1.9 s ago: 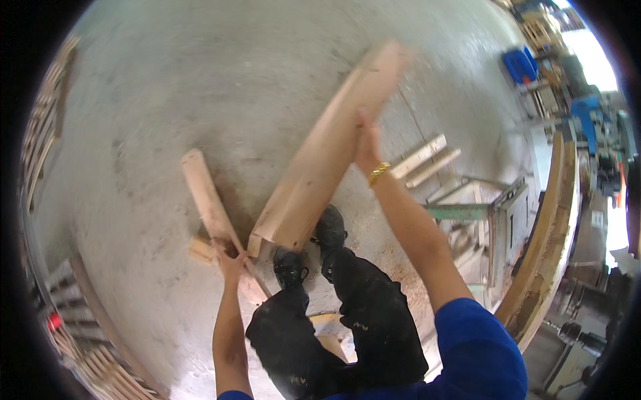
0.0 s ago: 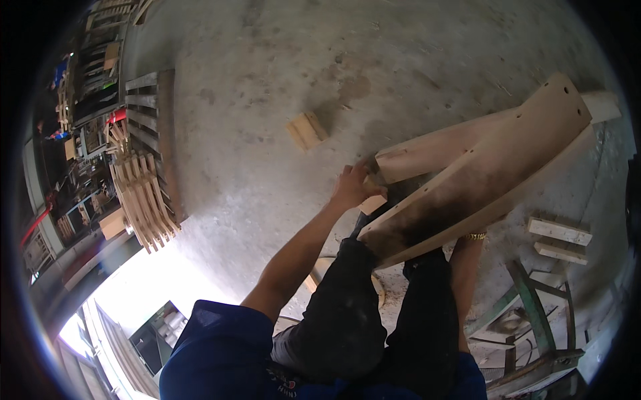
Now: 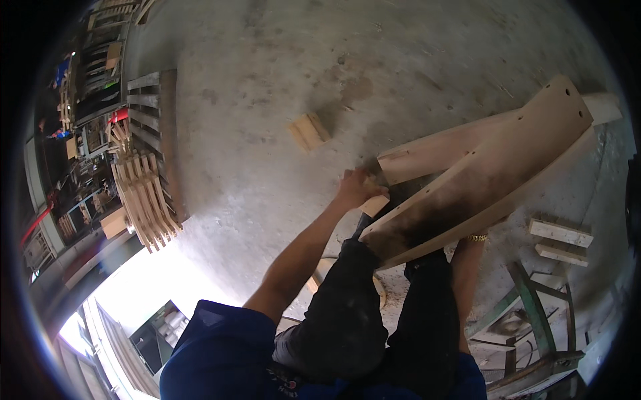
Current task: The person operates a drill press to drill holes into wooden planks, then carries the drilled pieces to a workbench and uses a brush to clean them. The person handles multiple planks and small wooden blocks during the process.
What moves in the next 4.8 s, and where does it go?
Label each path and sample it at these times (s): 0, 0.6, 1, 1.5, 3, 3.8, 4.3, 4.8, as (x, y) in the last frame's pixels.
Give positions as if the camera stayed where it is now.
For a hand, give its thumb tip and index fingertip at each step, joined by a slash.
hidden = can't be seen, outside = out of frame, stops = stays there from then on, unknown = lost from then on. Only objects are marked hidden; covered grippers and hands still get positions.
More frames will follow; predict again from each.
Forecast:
curved wooden plank with drilled holes: (493, 210) (498, 209) (489, 195) (489, 193) (490, 205) (490, 196) (495, 189) (484, 172)
curved wooden plank with drilled holes: (478, 180) (486, 183) (477, 172) (477, 170) (478, 178) (476, 170) (475, 171) (466, 150)
small wooden block: (375, 196) (345, 152) (329, 122) (358, 149) (341, 114) (427, 148) (434, 157) (414, 114)
pair of small wooden blocks: (309, 132) (309, 132) (309, 132) (338, 180) (380, 121) hidden hidden (431, 149)
left hand: (387, 200)/(372, 163) (343, 154)/(338, 138) (335, 124)/(328, 106) (362, 155)/(356, 130) (329, 114)/(341, 101) (421, 119)/(426, 117) (428, 119)/(425, 122) (412, 102)/(425, 103)
right hand: (495, 206)/(509, 191) (493, 196)/(510, 187) (484, 188)/(502, 180) (484, 187)/(499, 175) (512, 208)/(506, 181) (507, 199)/(498, 179) (505, 193)/(492, 173) (500, 178)/(483, 156)

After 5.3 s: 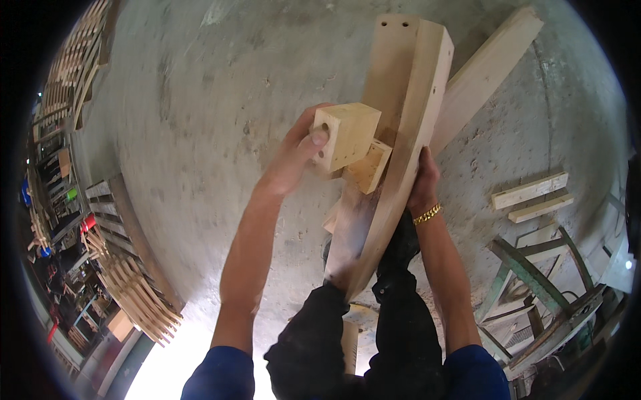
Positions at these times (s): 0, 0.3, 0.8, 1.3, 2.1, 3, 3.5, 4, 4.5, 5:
curved wooden plank with drilled holes: (409, 155) (421, 142) hidden hidden hidden hidden hidden hidden hidden hidden
curved wooden plank with drilled holes: (381, 130) (367, 165) hidden hidden hidden hidden hidden hidden hidden hidden
small wooden block: (346, 135) (337, 58) hidden hidden hidden hidden hidden hidden hidden hidden
pair of small wooden blocks: (363, 167) (373, 120) hidden hidden hidden hidden hidden hidden hidden hidden
left hand: (321, 133)/(328, 107) (325, 77)/(318, 35) unknown
right hand: (424, 145)/(402, 137) (452, 120)/(422, 110) unknown

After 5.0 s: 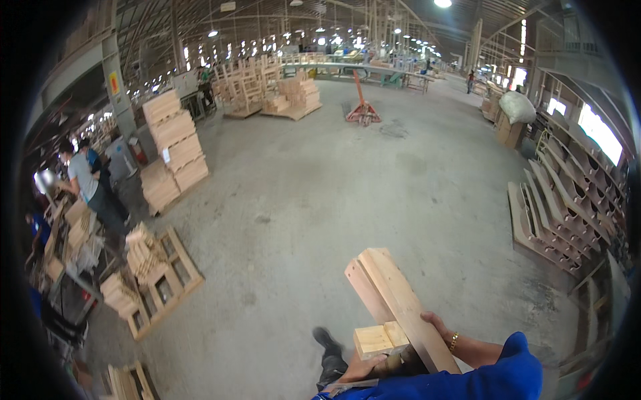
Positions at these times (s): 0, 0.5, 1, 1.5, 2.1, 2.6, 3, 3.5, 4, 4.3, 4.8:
curved wooden plank with drilled holes: (406, 305) (373, 208) (317, 146) (292, 123) (253, 107) (232, 103) (212, 104) (192, 108) (176, 111) (171, 114) (162, 118)
curved wooden plank with drilled holes: (376, 300) (353, 201) (301, 148) (281, 126) (246, 112) (227, 106) (206, 109) (187, 112) (171, 115) (167, 118) (157, 121)
small wooden block: (372, 341) (342, 219) (301, 159) (277, 127) (244, 112) (225, 107) (206, 107) (187, 111) (170, 113) (163, 113) (155, 119)
pair of small wooden blocks: (397, 338) (359, 219) (312, 155) (284, 124) (249, 108) (229, 104) (209, 103) (190, 107) (173, 110) (166, 111) (158, 116)
left hand: (382, 355)/(378, 337) (344, 226)/(344, 219) (305, 159)/(303, 160) (279, 127)/(278, 128) (246, 110)/(245, 111) (219, 112)/(217, 113) (206, 106)/(205, 107) (191, 107)/(190, 108) (172, 112)/(171, 113) (164, 112)/(164, 113) (153, 120)/(153, 122)
right hand: (423, 315)/(407, 322) (382, 209)/(369, 219) (324, 144)/(320, 155) (295, 121)/(293, 129) (257, 105)/(256, 109) (235, 101)/(233, 106) (216, 102)/(215, 104) (195, 105)/(193, 108) (178, 109)/(178, 111) (174, 112)/(173, 114) (163, 116)/(163, 117)

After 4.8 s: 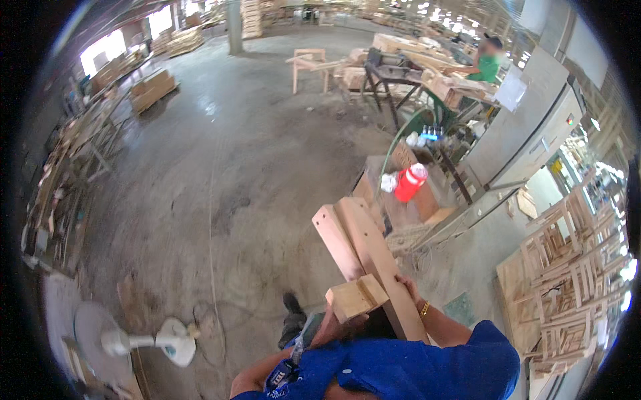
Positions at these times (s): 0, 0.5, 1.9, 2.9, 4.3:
curved wooden plank with drilled holes: (381, 265) (353, 179) (347, 52) (392, 40) (387, 36)
curved wooden plank with drilled holes: (346, 255) (329, 161) (339, 39) (386, 29) hidden
small wooden block: (349, 300) (319, 180) (327, 52) (379, 41) (378, 41)
pair of small wooden blocks: (374, 292) (336, 169) (338, 49) (384, 37) (380, 40)
left hand: (334, 327)/(325, 310) (327, 177)/(327, 172) (333, 50)/(333, 53) (381, 36)/(384, 40) (381, 39)/(379, 38)
right hand: (399, 285)/(393, 282) (364, 185)/(355, 188) (351, 49)/(346, 53) (395, 35)/(393, 38) (382, 39)/(387, 35)

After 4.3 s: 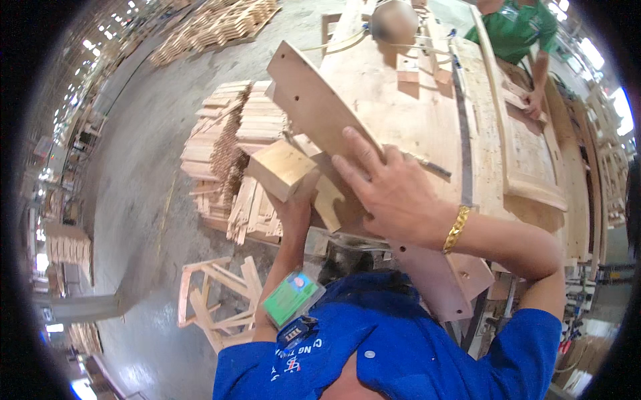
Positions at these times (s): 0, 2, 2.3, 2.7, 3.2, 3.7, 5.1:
curved wooden plank with drilled holes: (356, 160) (457, 356) outside outside (494, 346) (527, 284) (540, 311)
small wooden block: (282, 169) hidden (337, 169) stops
long-handled brush: (431, 167) hidden hidden hidden hidden hidden (386, 137)
left hand: (313, 174)/(272, 159) (401, 282)/(443, 245) (418, 374)/(455, 375) outside (504, 313)/(517, 331) (537, 262)/(545, 254) (382, 148)/(390, 139)
right hand: (368, 213)/(344, 154) (439, 394)/(467, 379) outside outside (425, 399)/(456, 396) (483, 340)/(503, 339) (461, 371)/(481, 370)

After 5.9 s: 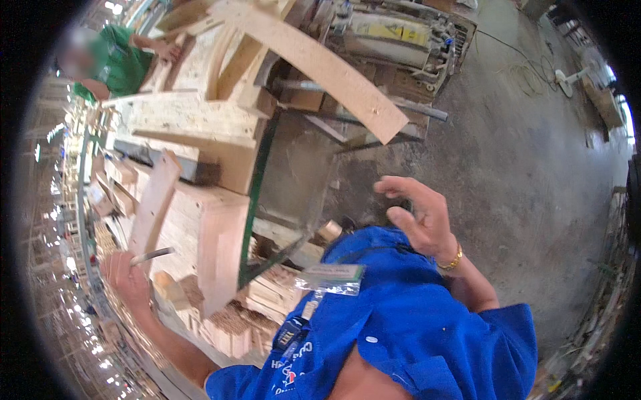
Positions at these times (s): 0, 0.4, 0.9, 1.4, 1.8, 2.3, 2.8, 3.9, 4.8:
curved wooden plank with drilled holes: (316, 65) (279, 75) (255, 83) (306, 82) (320, 84) (318, 79) (316, 74) (300, 77) (295, 71)
long-handled brush: (148, 257) (398, 155) (486, 155) (416, 170) (398, 140) (392, 140) (403, 138) (375, 115) (370, 94)
left hand: (134, 264)/(134, 254) (338, 159)/(362, 120) (252, 31)/(227, 30) (276, 24)/(236, 17) (277, 22)/(236, 12) (279, 23)/(230, 16) (288, 21)/(240, 10) (233, 18)/(239, 17) (225, 22)/(226, 23)
right hand: (383, 219)/(378, 184) (421, 195)/(416, 171) (497, 202)/(492, 188) (450, 202)/(439, 181) (444, 188)/(432, 172) (437, 180)/(425, 162) (442, 167)/(431, 150) (421, 160)/(411, 137) (416, 123)/(402, 104)

